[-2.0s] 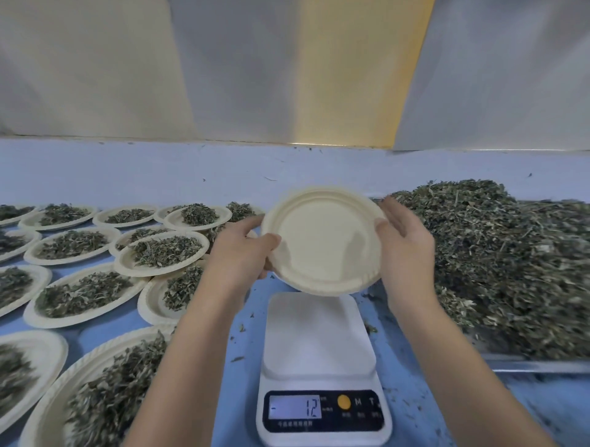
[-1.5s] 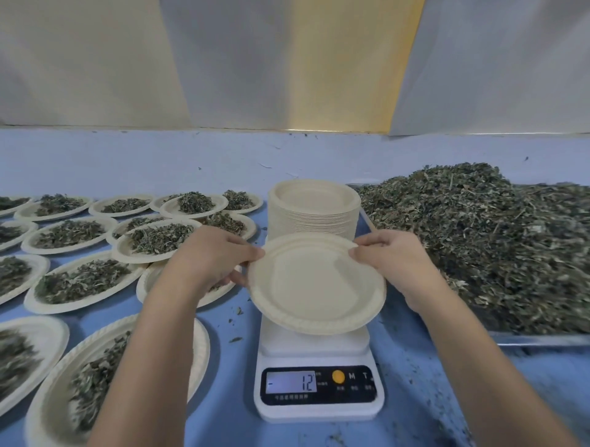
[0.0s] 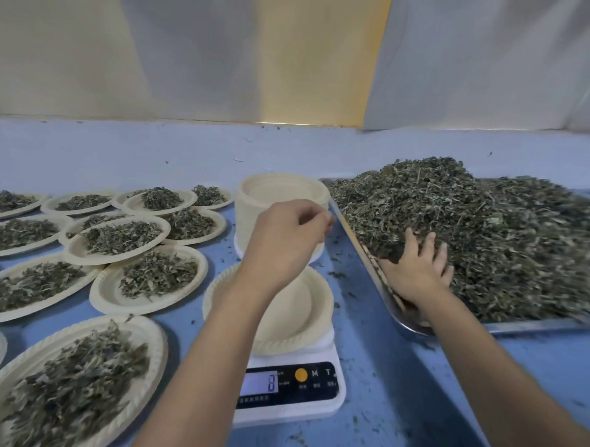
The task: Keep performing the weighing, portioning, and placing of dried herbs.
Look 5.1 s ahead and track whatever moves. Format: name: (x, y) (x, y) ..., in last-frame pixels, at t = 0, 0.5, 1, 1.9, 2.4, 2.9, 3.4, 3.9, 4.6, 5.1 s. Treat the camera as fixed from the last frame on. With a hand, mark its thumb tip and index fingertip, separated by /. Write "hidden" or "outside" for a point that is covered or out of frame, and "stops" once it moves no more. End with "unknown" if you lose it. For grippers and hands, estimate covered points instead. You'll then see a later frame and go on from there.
handful of dried herbs: hidden hidden hidden (277, 268) (276, 304) stops
left hand: (326, 212)/(337, 226) (356, 207)/(371, 218) (347, 206)/(363, 216) (212, 177)/(231, 176) (223, 179)/(243, 179) (232, 182)/(250, 184) (321, 190)/(337, 201) (354, 172)/(366, 183) (346, 180)/(362, 189) (349, 209)/(366, 212)
right hand: (381, 257)/(409, 229) (364, 260)/(364, 240) (373, 251)/(363, 252) (258, 253)/(243, 252) (259, 247)/(239, 242) (284, 248)/(261, 235) (377, 229)/(366, 217) (358, 229)/(358, 211) (358, 234)/(362, 223) (395, 217)/(399, 221)

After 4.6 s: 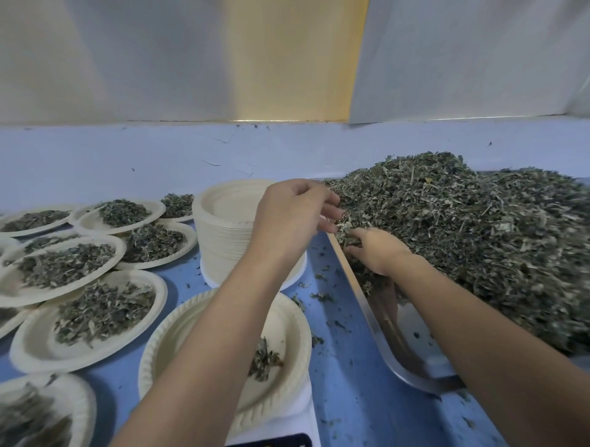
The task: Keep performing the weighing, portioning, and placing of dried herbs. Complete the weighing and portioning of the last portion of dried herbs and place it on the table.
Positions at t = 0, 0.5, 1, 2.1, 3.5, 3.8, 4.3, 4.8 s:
handful of dried herbs: hidden (388, 235) (382, 217) (239, 277) (250, 333) stops
left hand: (322, 190)/(341, 201) (326, 228)/(347, 231) (319, 244)/(337, 243) (217, 235)/(237, 243) (213, 251)/(233, 257) (214, 252)/(233, 258) (263, 239)/(287, 248) (308, 235)/(334, 243)
right hand: (346, 245)/(351, 230) (387, 226)/(392, 228) (385, 194)/(367, 197) (218, 238)/(213, 225) (236, 259)/(230, 256) (236, 260)/(228, 257) (362, 253)/(358, 243) (384, 274)/(367, 267)

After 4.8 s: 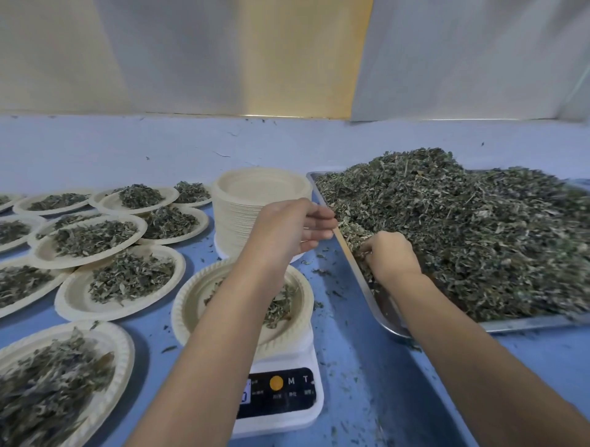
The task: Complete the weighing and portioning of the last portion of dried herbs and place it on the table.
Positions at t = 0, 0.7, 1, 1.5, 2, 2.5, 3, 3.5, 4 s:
handful of dried herbs: (366, 253) (333, 201) (248, 244) (234, 283) (242, 292) hidden hidden hidden hidden
small bunch of dried herbs: hidden hidden hidden hidden (238, 231) (225, 225) (203, 236) (203, 239) (233, 238)
left hand: (314, 208)/(335, 214) (260, 210)/(278, 214) (211, 210)/(230, 214) (205, 208)/(221, 207) (216, 207)/(231, 207) (223, 196)/(244, 201) (206, 218)/(211, 201) (208, 217)/(217, 207) (229, 213)/(253, 214)
right hand: (377, 254)/(363, 249) (342, 203)/(347, 192) (260, 243)/(247, 235) (228, 285)/(221, 277) (243, 202)/(231, 219) (229, 208)/(217, 222) (228, 295)/(224, 270) (243, 261)/(231, 254) (231, 238)/(217, 219)

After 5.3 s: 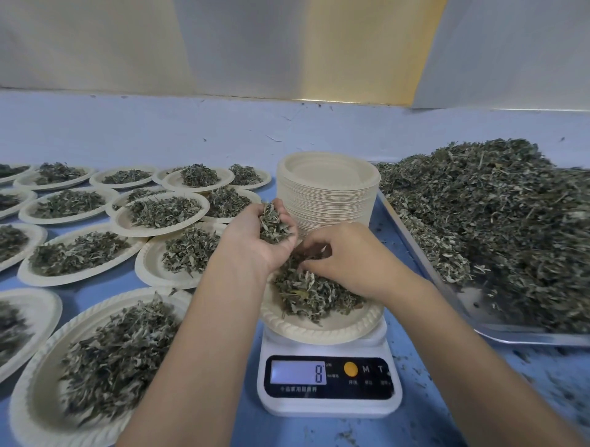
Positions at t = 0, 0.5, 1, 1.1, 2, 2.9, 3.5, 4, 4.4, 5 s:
small bunch of dried herbs: (273, 224) (272, 226) (304, 230) (304, 229) (267, 228) (306, 234) (297, 228) (287, 225) (285, 226) (306, 233)
left hand: (277, 205)/(287, 199) (272, 209)/(284, 204) (308, 200)/(325, 205) (309, 202)/(322, 208) (264, 210)/(271, 203) (301, 203)/(331, 207) (300, 200)/(310, 205) (291, 202)/(298, 204) (289, 205)/(296, 205) (310, 203)/(324, 204)
right hand: (295, 264)/(293, 252) (308, 213)/(304, 208) (306, 210)/(300, 203) (308, 207)/(301, 202) (289, 294)/(299, 279) (302, 210)/(311, 204) (329, 196)/(323, 200) (309, 267)/(318, 259) (324, 264)/(321, 263) (311, 216)/(310, 211)

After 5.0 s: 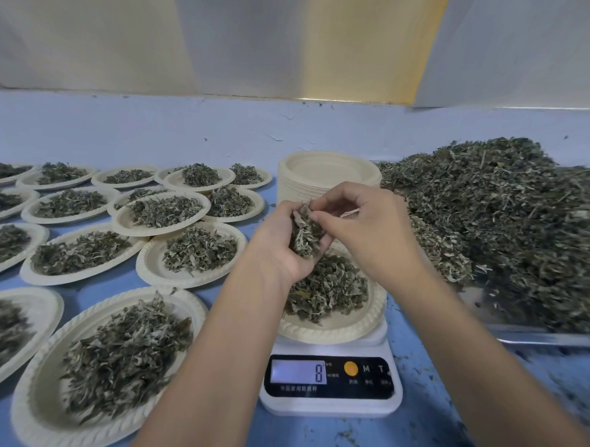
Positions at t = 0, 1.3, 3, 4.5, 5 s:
beige paper plate: (323, 293) (323, 293) (323, 293) (248, 261) (91, 279)
small bunch of dried herbs: (306, 232) (289, 227) hidden hidden hidden
left hand: (311, 203)/(325, 203) (287, 204)/(297, 204) (432, 188)/(447, 205) (202, 248)/(206, 221) (37, 249)/(55, 234)
right hand: (312, 215)/(310, 210) (317, 214)/(312, 226) (427, 206)/(410, 192) (310, 229)/(297, 208) (169, 240)/(158, 239)

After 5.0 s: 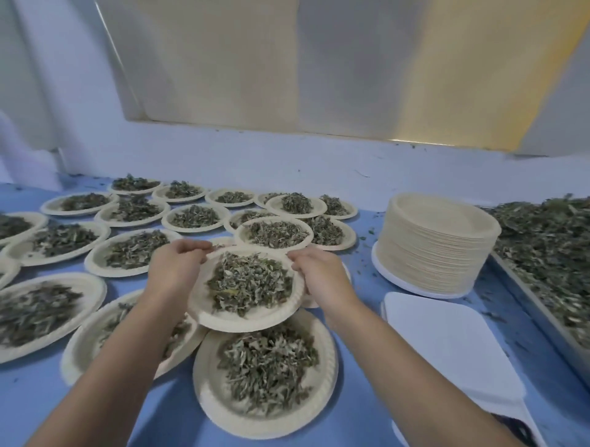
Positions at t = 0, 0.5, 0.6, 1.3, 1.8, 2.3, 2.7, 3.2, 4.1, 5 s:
beige paper plate: (246, 288) (227, 295) (227, 295) (220, 295) stops
beige paper plate: (443, 217) (443, 217) (443, 217) (443, 217) (443, 217) (444, 214) (445, 198) (459, 231) (446, 327) (450, 333)
left hand: (198, 255)/(212, 245) (185, 256)/(203, 253) (185, 256)/(203, 253) (348, 217)/(367, 210) (394, 237)/(416, 230) (398, 242)/(419, 235) (393, 220)/(406, 225) (390, 227)/(397, 242) (383, 269)/(374, 296) (494, 244)/(508, 258)
right hand: (299, 263)/(286, 260) (270, 267)/(264, 256) (271, 267)/(266, 255) (404, 216)/(390, 209) (433, 221)/(420, 214) (445, 228)/(426, 223) (446, 233)/(428, 223) (524, 223)/(538, 197) (501, 282)/(493, 310) (551, 308)/outside

